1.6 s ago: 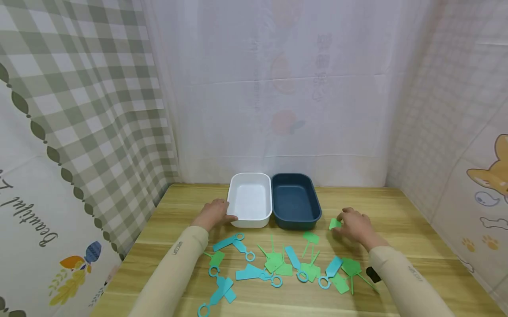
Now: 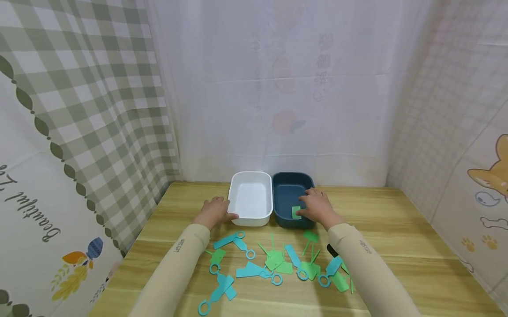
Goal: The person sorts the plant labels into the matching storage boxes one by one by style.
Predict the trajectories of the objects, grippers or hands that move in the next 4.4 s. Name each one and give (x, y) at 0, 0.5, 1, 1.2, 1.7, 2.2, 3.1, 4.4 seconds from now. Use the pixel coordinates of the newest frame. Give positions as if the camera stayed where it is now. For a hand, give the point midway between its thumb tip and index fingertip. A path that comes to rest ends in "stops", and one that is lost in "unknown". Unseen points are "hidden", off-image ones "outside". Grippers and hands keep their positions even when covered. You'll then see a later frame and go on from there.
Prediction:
blue ring-top plant label: (332, 269) (332, 269) (332, 269) (332, 269) (332, 269) (332, 267) (331, 268) (298, 230)
right hand: (303, 208) (311, 206) (330, 217) (335, 233) (343, 261) (340, 267) (339, 267) (310, 236)

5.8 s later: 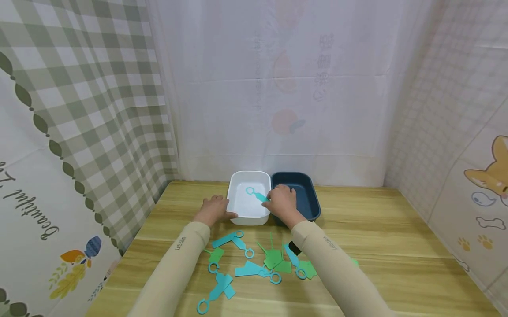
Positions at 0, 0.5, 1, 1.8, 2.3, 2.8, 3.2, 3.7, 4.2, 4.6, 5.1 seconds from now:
blue ring-top plant label: (259, 195) (253, 200) (249, 208) stops
right hand: (270, 204) (263, 208) (268, 206) (280, 209) (288, 211) (294, 214) (309, 214) (338, 241) (354, 268) stops

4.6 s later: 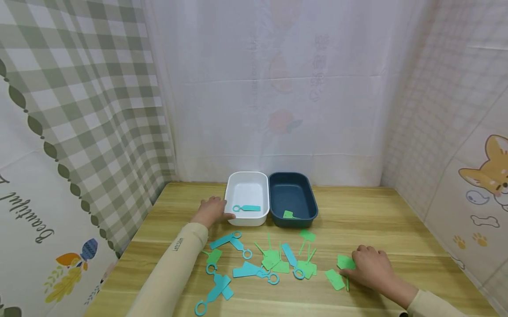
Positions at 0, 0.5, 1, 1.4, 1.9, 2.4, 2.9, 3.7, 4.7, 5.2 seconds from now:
green T-shaped plant label: (346, 262) (344, 260) (341, 251) (333, 241) (326, 231) (316, 219) (304, 208) (293, 196) (284, 213) (283, 212)
right hand: (355, 272) (353, 269) (350, 257) (342, 247) (334, 237) (324, 225) (312, 212) (300, 199) (300, 203) (302, 206)

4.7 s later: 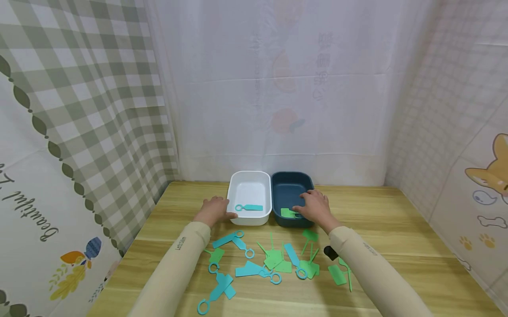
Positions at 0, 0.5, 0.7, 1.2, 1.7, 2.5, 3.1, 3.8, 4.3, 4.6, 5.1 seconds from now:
blue ring-top plant label: (294, 258) (294, 258) (294, 258) (294, 258) (294, 258) (294, 258) (294, 256) (295, 255) (295, 252) (293, 249) (289, 240)
right hand: (303, 203) (305, 205) (305, 208) (311, 225) (310, 255) (307, 277) (309, 277) (311, 275) (312, 269) (310, 265) (304, 255)

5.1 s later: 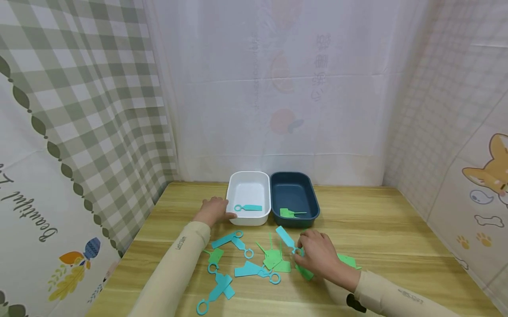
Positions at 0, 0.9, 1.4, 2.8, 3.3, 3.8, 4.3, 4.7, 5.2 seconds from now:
blue ring-top plant label: (288, 240) (272, 219) (269, 206) (264, 196) (260, 197) (256, 205) stops
right hand: (303, 254) (287, 233) (281, 221) (274, 208) (271, 213) (266, 211) (279, 203) (283, 207) (299, 211)

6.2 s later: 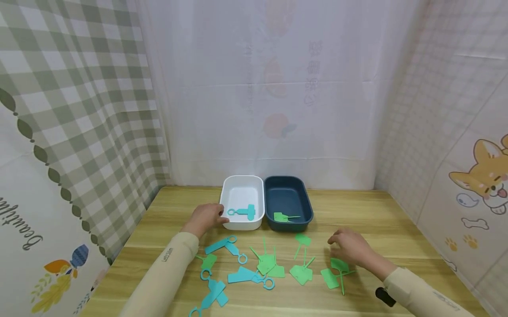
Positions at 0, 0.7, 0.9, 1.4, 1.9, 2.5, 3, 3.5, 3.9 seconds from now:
green T-shaped plant label: (340, 265) (341, 262) (338, 257) (339, 256) (341, 259) (340, 253) (327, 241) (315, 224) (309, 214)
green T-shaped plant label: (329, 278) (322, 263) (321, 258) stops
right hand: (335, 252) (342, 257) (343, 250) (347, 258) (349, 262) (348, 257) (335, 246) (324, 230) (316, 218)

